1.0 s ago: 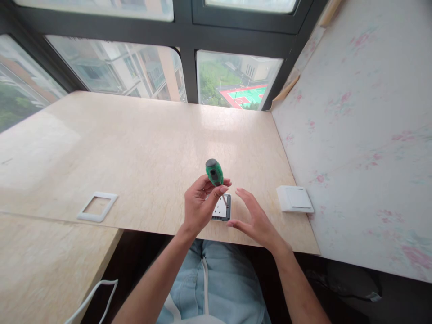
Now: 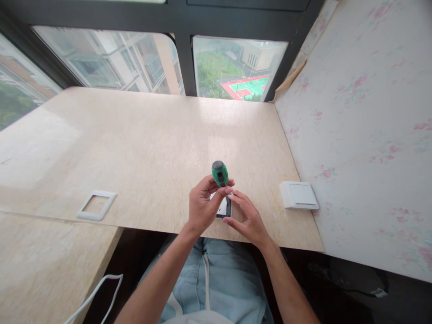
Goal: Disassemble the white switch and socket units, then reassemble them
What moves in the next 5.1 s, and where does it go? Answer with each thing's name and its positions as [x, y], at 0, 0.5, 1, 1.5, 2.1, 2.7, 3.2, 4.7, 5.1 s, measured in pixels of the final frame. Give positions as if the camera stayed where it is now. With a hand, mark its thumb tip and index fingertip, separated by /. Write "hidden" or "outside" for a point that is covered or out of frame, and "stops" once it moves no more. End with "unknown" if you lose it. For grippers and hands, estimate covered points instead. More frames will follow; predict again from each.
green-handled screwdriver: [221, 177] [234, 192] [227, 195] [227, 198] [216, 188] [216, 186] [223, 189] [225, 181] [225, 186]
white socket unit: [223, 206] [222, 203] [221, 199] [211, 200] [221, 206] [223, 210] stops
left hand: [232, 187]/[228, 180] [238, 202]/[237, 181] [243, 203]/[230, 173] [240, 207]/[233, 186] [218, 190]/[223, 183] [220, 191]/[224, 180] [214, 178]/[231, 177] [235, 183]/[221, 172] [212, 173]/[236, 174]

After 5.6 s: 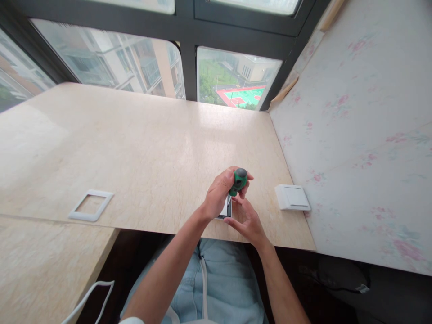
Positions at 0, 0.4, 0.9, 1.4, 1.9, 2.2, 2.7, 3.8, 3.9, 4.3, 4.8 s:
green-handled screwdriver: [238, 184] [234, 181] [232, 183] [232, 182] [240, 187] [236, 184] [237, 182] [187, 181] [190, 181] [190, 176] [188, 177]
left hand: [232, 170]/[250, 182] [240, 182]/[238, 178] [224, 179]/[235, 176] [226, 172]/[240, 174] [236, 175]/[253, 184] [228, 172]/[247, 176] [236, 178]/[245, 176] [192, 172]/[187, 165] [195, 175]/[191, 167] [194, 172]/[191, 165] [203, 206]/[197, 181]

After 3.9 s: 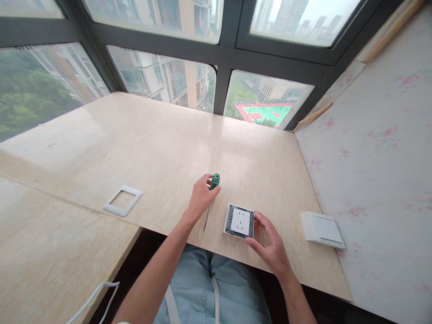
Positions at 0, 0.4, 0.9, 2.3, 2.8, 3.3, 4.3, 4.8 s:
white square cover frame: [123, 201] [123, 201] [123, 201] [123, 201] [121, 204] [133, 201] [242, 219] [240, 220]
left hand: [219, 186]/[215, 177] [217, 182]/[214, 175] [226, 220]/[222, 193] [231, 241]/[232, 203] [229, 220]/[233, 212] [229, 219]/[232, 211] [230, 241]/[230, 201] [230, 237]/[232, 204]
right hand: [247, 237]/[255, 214] [247, 236]/[255, 214] [243, 237]/[252, 208] [220, 213]/[219, 198] [117, 221]/[120, 194] [133, 216]/[135, 195] [236, 225]/[261, 206] [233, 232]/[253, 213]

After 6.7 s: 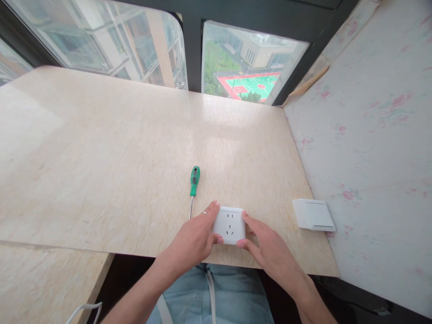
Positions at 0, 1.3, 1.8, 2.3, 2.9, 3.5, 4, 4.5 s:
white socket unit: [229, 225] [236, 234] [238, 235] [245, 234] [245, 226] [241, 228] [240, 232] [240, 235]
white square cover frame: [229, 225] [236, 239] [238, 243] [245, 239] [245, 227] [241, 230] [240, 234] [240, 237]
left hand: [215, 233]/[221, 204] [225, 239]/[221, 212] [226, 247]/[222, 217] [236, 236]/[232, 213] [240, 235]/[236, 211] [238, 237]/[231, 215] [233, 225]/[230, 213] [234, 227]/[233, 216]
right hand: [240, 238]/[235, 212] [245, 249]/[249, 215] [248, 250]/[247, 220] [254, 247]/[252, 224] [257, 236]/[256, 217] [251, 237]/[249, 219] [251, 239]/[247, 220] [250, 242]/[246, 223]

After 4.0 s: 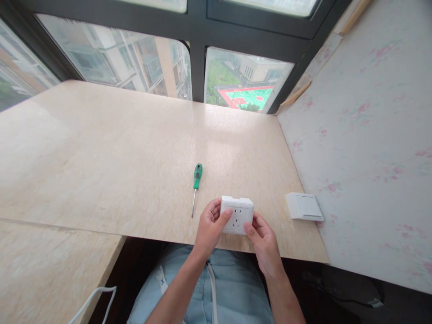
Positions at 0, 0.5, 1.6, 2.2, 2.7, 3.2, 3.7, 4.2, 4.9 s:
white socket unit: [237, 216] [237, 218] [243, 220] [244, 215] [245, 216] [243, 213] [255, 205] [272, 202] [280, 205]
white square cover frame: [237, 218] [237, 220] [243, 221] [244, 216] [245, 217] [243, 214] [255, 205] [272, 202] [280, 205]
left hand: [231, 207]/[228, 201] [231, 208]/[231, 203] [241, 213]/[239, 204] [240, 216]/[238, 206] [241, 218]/[238, 208] [238, 213]/[235, 208] [254, 211]/[244, 196] [273, 216]/[270, 208] [271, 216]/[273, 197]
right hand: [247, 221]/[244, 209] [245, 223]/[243, 210] [256, 208]/[250, 207] [264, 207]/[247, 206] [265, 206]/[248, 211] [262, 207]/[249, 202] [248, 217]/[272, 197] [265, 210]/[287, 196] [293, 230]/[297, 219]

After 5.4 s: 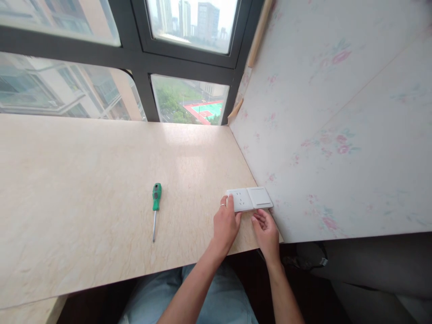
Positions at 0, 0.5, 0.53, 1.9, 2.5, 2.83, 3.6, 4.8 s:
green-handled screwdriver: [156, 206] [156, 206] [156, 206] [237, 182] [242, 182] stops
left hand: [237, 212]/[234, 195] [239, 213]/[233, 195] [238, 213]/[232, 196] [224, 183]/[230, 179] [233, 185]/[235, 179] [203, 180]/[205, 178] [151, 216]/[157, 212] [153, 217]/[157, 213]
right hand: [253, 216]/[257, 210] [256, 214]/[261, 209] [256, 214]/[261, 209] [214, 235]/[205, 236] [214, 237]/[205, 236] [212, 233]/[206, 234] [179, 228]/[176, 228] [216, 223]/[215, 229]

